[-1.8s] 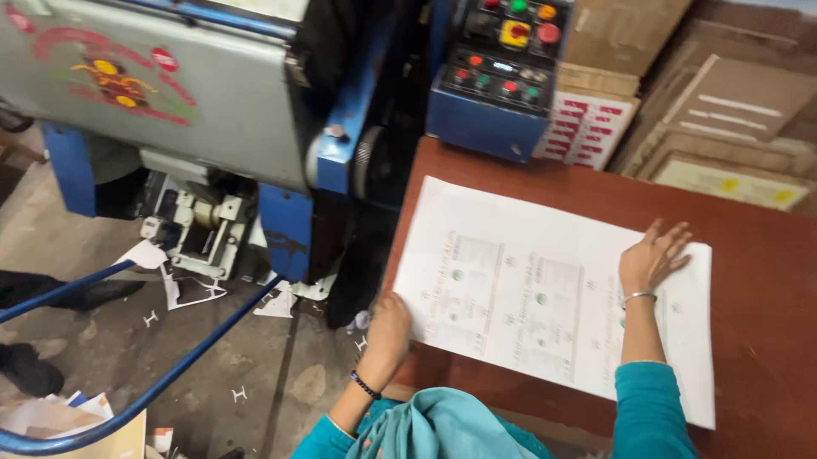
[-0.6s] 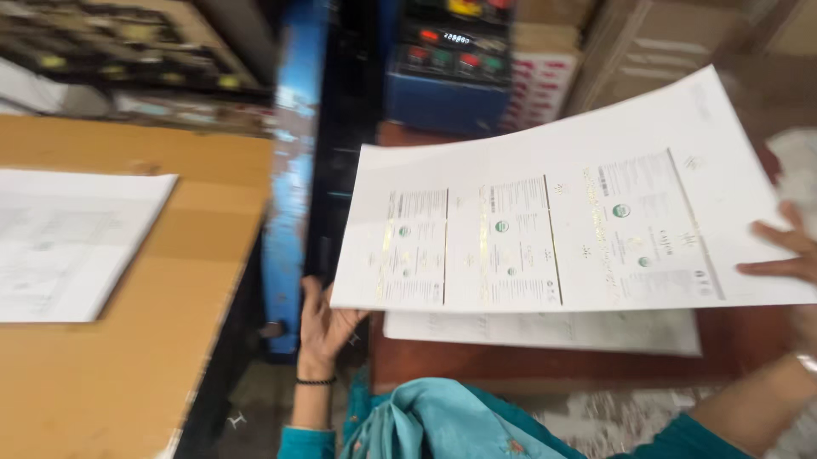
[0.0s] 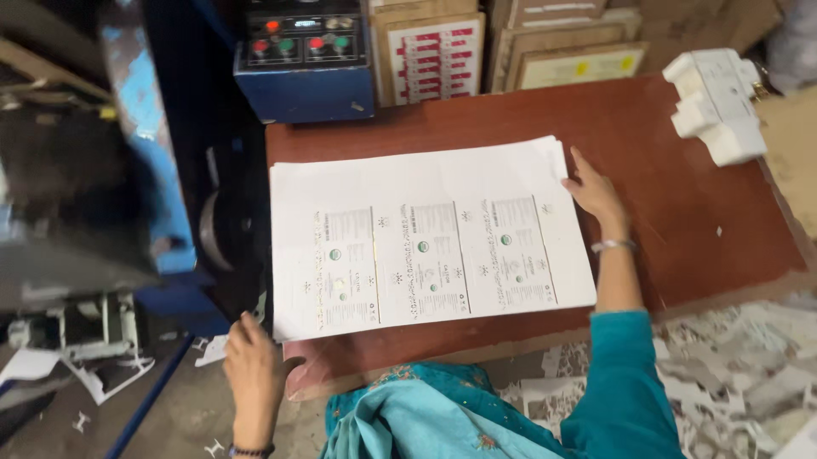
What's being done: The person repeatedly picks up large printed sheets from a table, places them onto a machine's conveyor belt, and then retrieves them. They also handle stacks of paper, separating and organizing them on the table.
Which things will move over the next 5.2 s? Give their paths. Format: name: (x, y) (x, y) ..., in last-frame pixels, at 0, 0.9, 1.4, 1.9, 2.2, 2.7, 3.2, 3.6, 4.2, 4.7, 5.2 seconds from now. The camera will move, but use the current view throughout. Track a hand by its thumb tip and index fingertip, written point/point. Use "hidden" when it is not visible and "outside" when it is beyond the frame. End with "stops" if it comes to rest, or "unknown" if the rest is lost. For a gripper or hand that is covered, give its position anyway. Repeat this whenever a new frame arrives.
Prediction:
large white printed sheet: (428, 242) (399, 224) (399, 224) (399, 224) hidden hidden hidden hidden hidden hidden hidden
large white printed sheet: hidden hidden outside (279, 214) (419, 231) (420, 237) (365, 252) outside outside hidden hidden
large white printed sheet: hidden hidden hidden outside outside hidden hidden hidden (75, 221) (450, 237) (421, 239)
left hand: (301, 357)/(253, 317) (311, 350)/(287, 293) (245, 342)/(251, 328) (185, 292)/(240, 274) (306, 251)/(306, 233) (300, 336)/(263, 288) (304, 319)/(289, 291) (278, 341)/(256, 315) (151, 342)/(166, 313) (299, 292)/(307, 286) (305, 337)/(265, 296)
right hand: (567, 184)/(576, 153) (377, 108)/(369, 105) (22, 227)/(14, 230) (563, 179)/(556, 172) (607, 256)/(596, 243) (548, 147)/(556, 117) (519, 162)/(522, 134) (183, 87)/(180, 82) (311, 171)/(265, 148) (627, 268)/(619, 269) (546, 157)/(549, 144)

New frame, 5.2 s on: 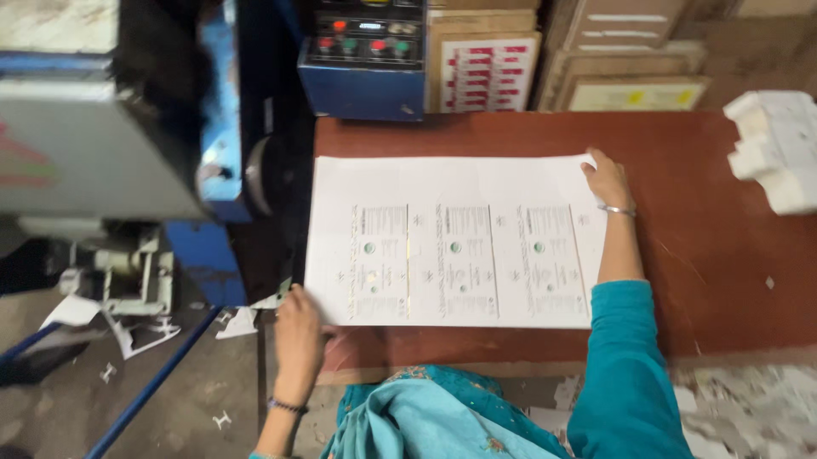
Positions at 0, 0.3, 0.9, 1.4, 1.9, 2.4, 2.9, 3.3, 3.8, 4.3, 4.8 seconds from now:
large white printed sheet: (453, 242) (463, 242) (440, 215) (440, 215) hidden hidden hidden hidden hidden hidden hidden
large white printed sheet: hidden hidden hidden (114, 236) (472, 234) (442, 231) (480, 235) (489, 221) stops
left hand: (328, 330)/(292, 286) (325, 309)/(314, 287) (317, 336)/(284, 295) (198, 321)/(232, 296) (340, 262)/(336, 246) (326, 312)/(299, 270) (339, 300)/(314, 258) (318, 326)/(298, 302) (267, 302)/(277, 290) (319, 304)/(325, 297) (330, 290)/(326, 280)
right hand: (585, 163)/(588, 150) (591, 166)/(592, 154) (161, 104)/(158, 80) (248, 173)/(222, 186) (646, 258)/(634, 249) (574, 152)/(578, 134) (548, 150)/(554, 121) (221, 45)/(216, 10) (147, 196)/(115, 200) (464, 166)/(468, 140) (468, 175)/(474, 156)

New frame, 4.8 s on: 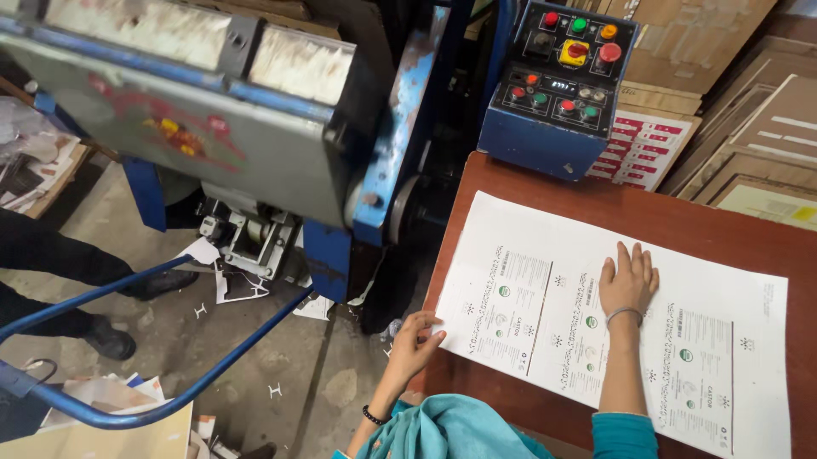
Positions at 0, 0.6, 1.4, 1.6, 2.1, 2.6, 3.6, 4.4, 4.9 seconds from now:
left hand: (442, 334)/(439, 322) (458, 322)/(437, 294) (483, 298)/(459, 267) (482, 297)/(460, 267) (485, 297)/(462, 267) (488, 298)/(463, 269) (492, 317)/(472, 283) (481, 304)/(458, 270) (358, 197)/(315, 154)
right hand: (608, 261)/(619, 244) (607, 257)/(618, 240) (609, 254)/(619, 238) (609, 252)/(619, 236) (612, 253)/(622, 236) (614, 252)/(623, 235) (622, 258)/(627, 249) (633, 258)/(629, 248) (642, 262)/(634, 250)

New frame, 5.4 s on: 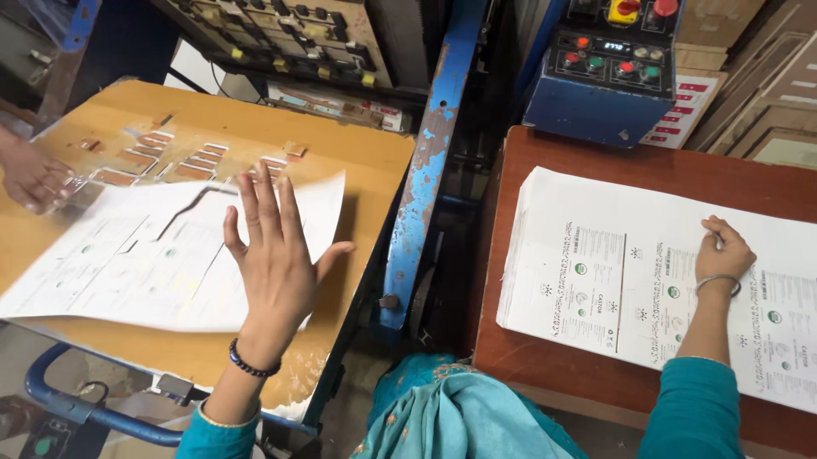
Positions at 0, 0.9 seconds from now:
left hand: (349, 246)/(279, 189) (349, 315)/(308, 283)
right hand: (713, 234)/(702, 223) (358, 224)/(358, 225)

